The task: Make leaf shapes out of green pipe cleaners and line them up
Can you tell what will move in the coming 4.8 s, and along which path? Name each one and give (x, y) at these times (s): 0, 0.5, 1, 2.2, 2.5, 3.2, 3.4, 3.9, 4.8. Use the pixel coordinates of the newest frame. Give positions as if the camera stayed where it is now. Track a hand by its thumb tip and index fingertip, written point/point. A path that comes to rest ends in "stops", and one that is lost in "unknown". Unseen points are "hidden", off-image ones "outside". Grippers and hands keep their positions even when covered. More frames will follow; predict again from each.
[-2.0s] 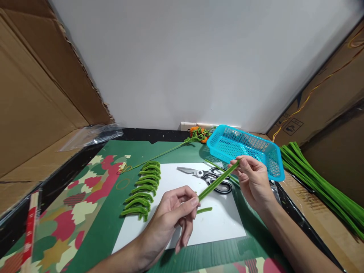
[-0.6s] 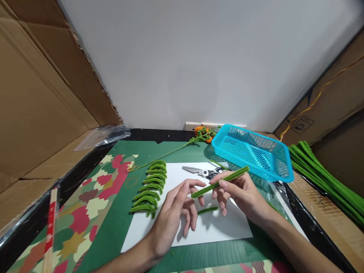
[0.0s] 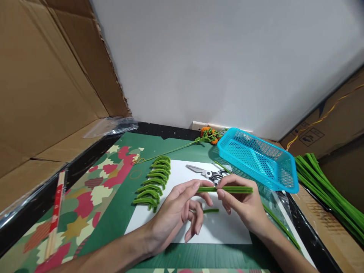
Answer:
folded green pipe cleaner: (223, 190) (217, 196) (213, 186) (210, 196) (209, 196) (211, 204) (208, 203) (209, 194) (206, 197)
left hand: (201, 180)/(213, 184) (214, 195)/(210, 197) (206, 183)/(206, 194) (211, 197)/(207, 203) (212, 193)/(207, 201) (211, 200)/(207, 206) (212, 202)/(205, 207) (210, 190)/(204, 197) (206, 197)/(203, 202)
right hand: (217, 193)/(218, 192) (211, 200)/(211, 199) (225, 190)/(223, 189) (217, 205)/(211, 209) (219, 199)/(218, 202) (217, 206)/(215, 211) (215, 206)/(216, 215) (222, 198)/(212, 193) (215, 201)/(207, 203)

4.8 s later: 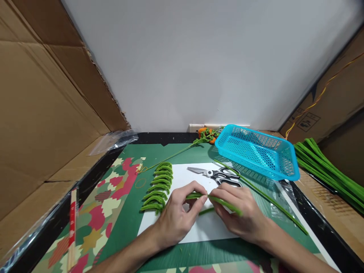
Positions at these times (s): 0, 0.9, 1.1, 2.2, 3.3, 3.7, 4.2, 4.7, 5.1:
folded green pipe cleaner: (208, 197) (209, 192) (210, 196) (211, 196) (217, 183) (222, 197) (224, 182) (211, 202) (211, 193)
left hand: (207, 197)/(206, 202) (210, 191)/(206, 195) (212, 194)/(208, 198) (204, 201)/(210, 204) (205, 186)/(201, 197) (212, 196)/(206, 201) (228, 232)/(222, 214) (204, 193)/(205, 205) (211, 198)/(211, 196)
right hand: (216, 200)/(209, 202) (224, 198)/(213, 195) (224, 199)/(213, 196) (208, 199)/(215, 204) (213, 185)/(218, 194) (213, 194)/(219, 206) (224, 181)/(221, 187) (210, 206)/(210, 214) (210, 192)/(209, 201)

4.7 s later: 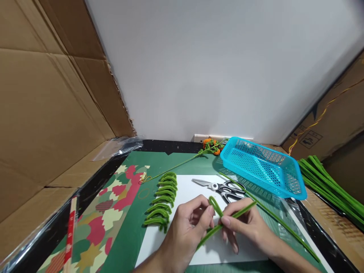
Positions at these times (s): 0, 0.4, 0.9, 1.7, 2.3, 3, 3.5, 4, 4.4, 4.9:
folded green pipe cleaner: (222, 218) (222, 208) (218, 214) (220, 214) (227, 212) (227, 209) (220, 206) (218, 206) (217, 202) (214, 195)
left hand: (215, 207)/(215, 220) (222, 213)/(221, 211) (222, 210)/(221, 233) (227, 217)/(228, 229) (235, 226)/(230, 252) (229, 221)/(221, 243) (225, 217)/(214, 229) (223, 210)/(214, 227) (213, 196)/(207, 217) (213, 197)/(213, 204)
right hand: (221, 222)/(220, 231) (221, 207)/(219, 216) (218, 222)/(216, 233) (222, 210)/(226, 223) (225, 216)/(226, 214) (228, 196)/(228, 204) (225, 200)/(222, 196) (232, 209)/(223, 200) (227, 212)/(223, 200) (237, 205)/(235, 198)

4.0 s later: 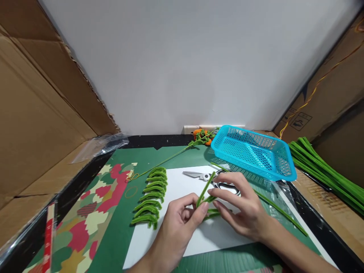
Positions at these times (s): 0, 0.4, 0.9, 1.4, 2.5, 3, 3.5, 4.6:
folded green pipe cleaner: (205, 199) (205, 195) (201, 188) (206, 212) (204, 210) (201, 209) (203, 209) (204, 214)
left hand: (210, 203)/(203, 220) (200, 190)/(195, 211) (200, 191)/(202, 197) (213, 205)/(213, 216) (211, 203)/(212, 208) (209, 199)/(204, 199) (210, 197)/(206, 203) (212, 207)/(208, 218)
right hand: (220, 201)/(210, 193) (216, 204)/(210, 192) (225, 196)/(221, 190) (214, 193)/(218, 177) (209, 200)/(209, 192) (209, 198)/(201, 198) (211, 196)/(206, 187) (211, 208)/(209, 211)

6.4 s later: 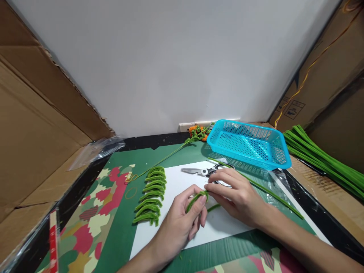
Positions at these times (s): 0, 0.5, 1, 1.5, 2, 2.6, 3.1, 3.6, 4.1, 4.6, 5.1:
left hand: (208, 194)/(206, 206) (207, 192)/(205, 201) (213, 203)/(210, 208) (211, 200)/(210, 208) (210, 199)/(210, 207) (219, 212)/(209, 217) (214, 200)/(208, 209) (212, 197)/(206, 209) (210, 197)/(206, 207) (212, 202)/(208, 209) (214, 200)/(208, 205)
right hand: (212, 191)/(205, 190) (213, 195)/(206, 193) (213, 201)/(206, 207) (212, 199)/(212, 215) (217, 202)/(208, 205) (213, 208)/(214, 215) (215, 193)/(212, 199) (215, 194)/(209, 193) (216, 195)/(210, 199) (212, 199)/(214, 207) (212, 197)/(212, 198)

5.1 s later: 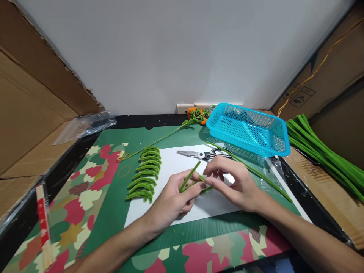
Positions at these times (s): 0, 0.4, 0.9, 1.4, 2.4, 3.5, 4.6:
left hand: (208, 181)/(201, 186) (208, 186)/(202, 191) (211, 186)/(204, 189) (203, 175)/(196, 187) (199, 174)/(194, 183) (200, 179)/(197, 185) (200, 180)/(199, 185)
right hand: (207, 178)/(206, 180) (201, 176)/(201, 184) (203, 175)/(200, 184) (206, 173)/(201, 174) (210, 176)/(196, 175) (204, 180)/(204, 185) (208, 180)/(208, 188)

